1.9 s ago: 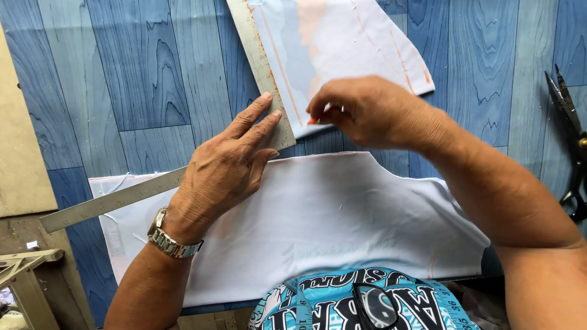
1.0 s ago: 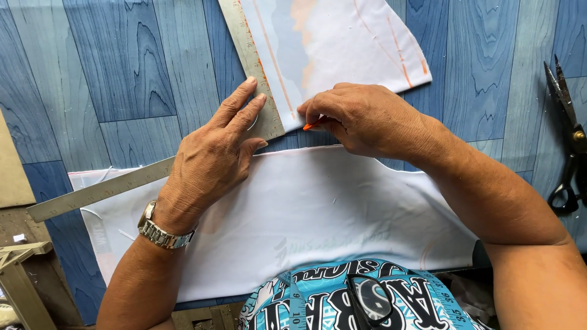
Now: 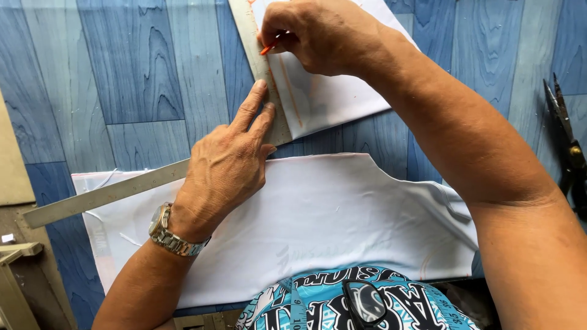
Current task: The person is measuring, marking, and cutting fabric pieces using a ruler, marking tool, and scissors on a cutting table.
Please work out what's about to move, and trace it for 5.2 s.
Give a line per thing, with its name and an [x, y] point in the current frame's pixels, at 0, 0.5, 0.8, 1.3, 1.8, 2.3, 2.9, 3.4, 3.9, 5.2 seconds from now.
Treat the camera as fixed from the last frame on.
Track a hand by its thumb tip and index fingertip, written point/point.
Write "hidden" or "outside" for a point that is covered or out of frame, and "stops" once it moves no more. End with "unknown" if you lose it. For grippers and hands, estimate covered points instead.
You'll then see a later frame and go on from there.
metal L-square ruler: [279, 131] [279, 133] [280, 133] [280, 132] [276, 123] [245, 117] [128, 99] stops
orange tailor's chalk: [267, 50] [268, 28] [261, 19] [259, 28] [340, 59] [415, 87] [445, 55] [458, 102] [502, 104] [502, 104]
black tailor's scissors: [572, 151] [572, 151] [572, 151] [572, 151] [572, 151] [572, 151] [572, 151] [572, 151] [572, 151] [559, 165]
small white chalk-marked fabric piece: [326, 78] [326, 78] [326, 78] [326, 78] [326, 78] [326, 78] [326, 78] [335, 47] [310, 50] [290, 66]
left hand: [266, 153]/[270, 110] [283, 114]/[266, 69] [283, 113]/[273, 50] [282, 113]/[275, 45] [262, 131]/[258, 74] [217, 147]/[221, 125] [219, 73]/[223, 49] [331, 106]/[344, 57] [343, 85]/[354, 25] [332, 93]/[321, 27]
right hand: [273, 43]/[269, 48] [274, 27]/[268, 30] [261, 15]/[263, 16] [274, 15]/[266, 22] unknown

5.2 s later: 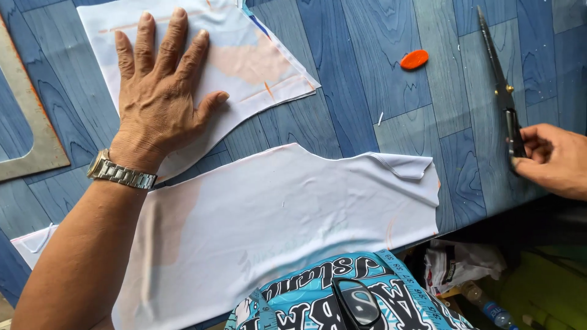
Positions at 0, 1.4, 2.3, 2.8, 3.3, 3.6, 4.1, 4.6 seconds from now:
black tailor's scissors: [505, 99] [337, 144] [326, 147] [324, 147] [315, 130] [312, 129] [308, 122] [300, 110]
small white chalk-marked fabric piece: [193, 78] [187, 67] stops
right hand: [512, 160]/[513, 139] [364, 192]/[372, 191] [347, 198]/[350, 196] [352, 194]/[344, 195] [337, 180]/[343, 182] [332, 178]/[339, 180] [327, 167]/[335, 174] [319, 159]/[330, 165]

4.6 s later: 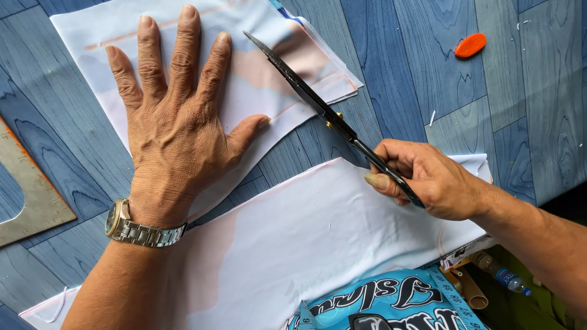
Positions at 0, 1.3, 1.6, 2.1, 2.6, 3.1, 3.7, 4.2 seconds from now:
black tailor's scissors: [337, 122] [315, 106] [316, 106] [318, 105] [315, 102] [315, 100] [307, 87] [401, 143]
left hand: [270, 119]/[225, 36] [267, 120]/[221, 38] [267, 122]/[222, 37] [258, 122]/[219, 39] [247, 123]/[220, 41] [246, 123]/[220, 41] [248, 115]/[221, 32] [271, 73]/outside
right hand: [370, 181]/[380, 185] [347, 165]/[367, 170] [347, 164]/[365, 167] [365, 168]/[376, 166] [344, 157]/[368, 162] [341, 156]/[369, 163] [333, 140]/[359, 146] [461, 185]/[447, 198]

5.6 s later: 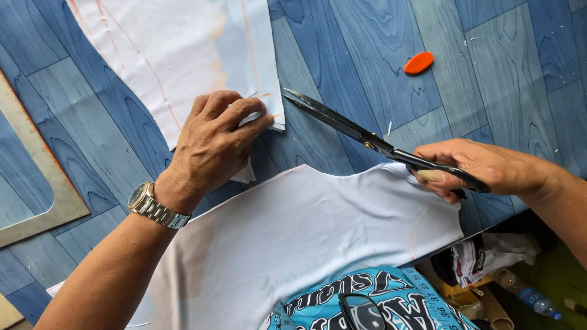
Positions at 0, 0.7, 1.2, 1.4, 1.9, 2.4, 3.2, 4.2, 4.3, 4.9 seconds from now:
black tailor's scissors: [378, 145] [355, 129] [354, 125] [352, 125] [351, 126] [349, 124] [347, 113] [348, 116] stops
small white chalk-marked fabric piece: [188, 64] [187, 73] [187, 71] [184, 70] [188, 56] [185, 50] hidden [201, 41] [200, 41] [196, 45]
right hand: [423, 180]/[432, 188] [396, 170]/[412, 165] [399, 164]/[413, 157] [394, 165]/[410, 158] [385, 165]/[409, 158] [382, 166]/[406, 156] [343, 161]/[387, 132] [367, 155]/[406, 147] [367, 156]/[403, 149] [368, 162]/[401, 153]

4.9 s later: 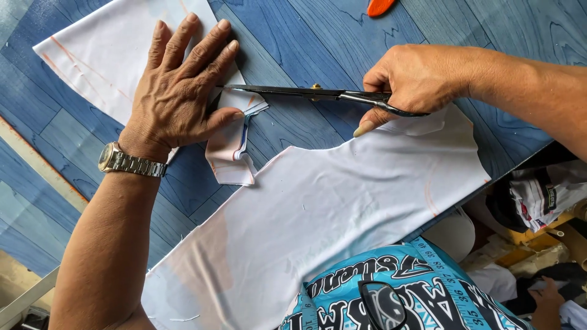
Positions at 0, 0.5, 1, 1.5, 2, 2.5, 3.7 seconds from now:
black tailor's scissors: [321, 94] [365, 90] [311, 152] [314, 143] [267, 119] [256, 116] outside
small white chalk-marked fabric piece: [142, 72] [150, 104] [166, 112] [195, 131] [196, 131] [196, 130] [116, 118]
left hand: [239, 115]/[235, 44] [229, 83]/[186, 24] [203, 105]/[185, 52] [207, 111]/[166, 67] [219, 109]/[165, 78] [220, 107]/[162, 79] [253, 80]/[253, 77]
right hand: [358, 133]/[392, 113] [403, 137]/[427, 136] [344, 182]/[368, 191] [345, 182]/[374, 185] [292, 160]/[325, 157] [280, 158]/[315, 157] outside

